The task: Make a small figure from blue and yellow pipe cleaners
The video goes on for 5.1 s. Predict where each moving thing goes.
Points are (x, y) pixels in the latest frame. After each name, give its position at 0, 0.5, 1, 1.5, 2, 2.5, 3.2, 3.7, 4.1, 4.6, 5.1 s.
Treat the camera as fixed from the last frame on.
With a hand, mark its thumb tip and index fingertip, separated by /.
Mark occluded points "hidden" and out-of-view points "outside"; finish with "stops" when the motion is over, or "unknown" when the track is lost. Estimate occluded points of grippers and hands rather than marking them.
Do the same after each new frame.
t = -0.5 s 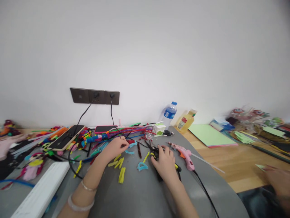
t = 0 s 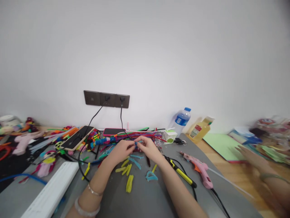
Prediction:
small light blue pipe cleaner piece: (136, 144) (131, 137) (131, 135) (132, 136) (133, 135) (133, 137) (130, 136) (128, 135) (127, 134) (129, 135) (131, 135)
left hand: (135, 146)/(134, 153) (128, 137)/(129, 138) (130, 137)/(131, 137) (133, 140)/(131, 141) (134, 139)/(131, 141) (134, 139)/(133, 142) (130, 136)/(130, 137) (129, 133)/(128, 137) (129, 132)/(127, 134) (130, 133)/(128, 134) (132, 135)/(130, 136)
right hand: (135, 144)/(135, 143) (131, 135)/(131, 135) (133, 132)/(133, 132) (132, 133)/(133, 133) (133, 134)/(134, 132) (133, 134)/(133, 132) (133, 134)/(133, 135) (132, 135)/(132, 135) (130, 136)/(130, 136) (130, 135)/(130, 135) (133, 132)/(133, 132)

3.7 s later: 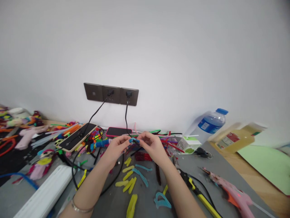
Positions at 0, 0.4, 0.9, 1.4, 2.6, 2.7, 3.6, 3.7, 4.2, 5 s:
small light blue pipe cleaner piece: (133, 140) (132, 139) (135, 141) (137, 141) (139, 149) (139, 149) (138, 149) (137, 148) (134, 143) (135, 143)
left hand: (134, 139)/(133, 142) (134, 138)/(132, 138) (135, 139)/(133, 139) (138, 141)/(135, 141) (144, 155)/(140, 157) (143, 154)/(139, 156) (137, 152)/(134, 154) (137, 150)/(133, 153) (135, 143)/(131, 147) (137, 141)/(136, 138)
right hand: (138, 141)/(138, 141) (135, 142)/(136, 142) (135, 141)/(136, 141) (139, 137)/(140, 137) (139, 143)/(140, 142) (139, 143)/(140, 141) (137, 144)/(138, 144) (137, 144)/(137, 143) (135, 146)/(138, 146) (137, 140)/(139, 141)

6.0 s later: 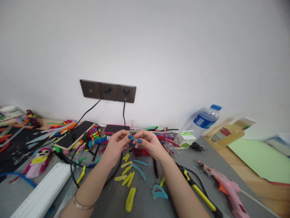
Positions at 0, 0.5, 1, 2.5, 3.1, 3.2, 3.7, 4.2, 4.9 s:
small light blue pipe cleaner piece: (133, 139) (135, 139) (134, 138) (135, 137) (144, 130) (144, 130) (143, 131) (139, 135) (135, 139)
left hand: (132, 135)/(130, 138) (135, 135)/(133, 139) (136, 135)/(130, 143) (136, 139)/(131, 142) (121, 132)/(117, 136) (117, 129)/(113, 135) (115, 129)/(113, 130) (128, 136)/(127, 134) (134, 142)/(133, 141)
right hand: (137, 140)/(135, 138) (136, 140)/(136, 137) (136, 137)/(137, 136) (136, 136)/(137, 137) (144, 129)/(145, 131) (144, 129)/(144, 130) (143, 129)/(143, 131) (139, 133)/(139, 135) (136, 138)/(136, 143)

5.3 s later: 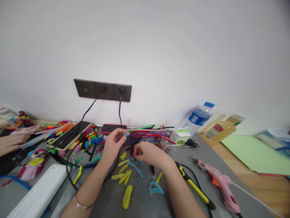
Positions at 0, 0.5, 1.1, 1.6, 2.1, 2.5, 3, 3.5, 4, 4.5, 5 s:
short light blue pipe cleaner piece: (137, 160) (135, 158) (139, 133) (142, 132) (135, 136) (131, 131) (133, 134) (133, 132) (134, 136) stops
right hand: (139, 158)/(135, 159) (140, 157)/(137, 157) (139, 135)/(141, 134) (140, 132)/(138, 131) (135, 134)/(133, 133) (144, 126)/(142, 124) (133, 135)/(135, 136) (137, 133)/(139, 134) (134, 134)/(134, 134) (135, 135)/(139, 136) (134, 136)/(137, 135)

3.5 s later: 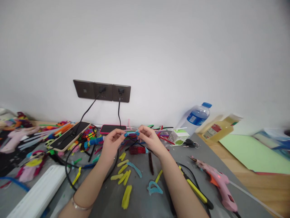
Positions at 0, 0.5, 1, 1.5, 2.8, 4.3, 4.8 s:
small light blue pipe cleaner piece: (126, 134) (130, 138) (129, 137) (130, 138) (132, 143) (141, 158) (141, 158)
short light blue pipe cleaner piece: (132, 133) (133, 136) (133, 136) (134, 137) (135, 142) stops
left hand: (126, 135)/(125, 134) (131, 138)/(129, 136) (131, 138)/(129, 136) (132, 138)/(129, 138) (133, 141)/(131, 140) (135, 140)/(132, 143) (136, 143)/(133, 147)
right hand: (136, 133)/(138, 135) (133, 135)/(134, 134) (134, 135)/(138, 137) (133, 137)/(136, 136) (134, 140)/(135, 142) (134, 142)/(137, 142) (138, 137)/(138, 137)

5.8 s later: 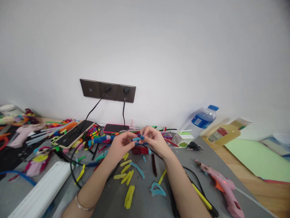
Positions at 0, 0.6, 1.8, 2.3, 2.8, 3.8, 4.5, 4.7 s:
short light blue pipe cleaner piece: (137, 139) (138, 142) (141, 151) (140, 150) (140, 150) (140, 141) (137, 143) (139, 141)
left hand: (138, 142)/(137, 138) (137, 139)/(135, 138) (144, 153)/(139, 157) (143, 151)/(139, 156) (141, 151)/(137, 156) (138, 142)/(137, 142) (134, 144)/(132, 148) (137, 142)/(135, 143)
right hand: (141, 137)/(145, 137) (141, 143)/(145, 142) (142, 151)/(143, 150) (142, 150)/(138, 145) (139, 151)/(136, 148) (140, 138)/(142, 141) (137, 141)/(139, 144) (139, 138)/(140, 142)

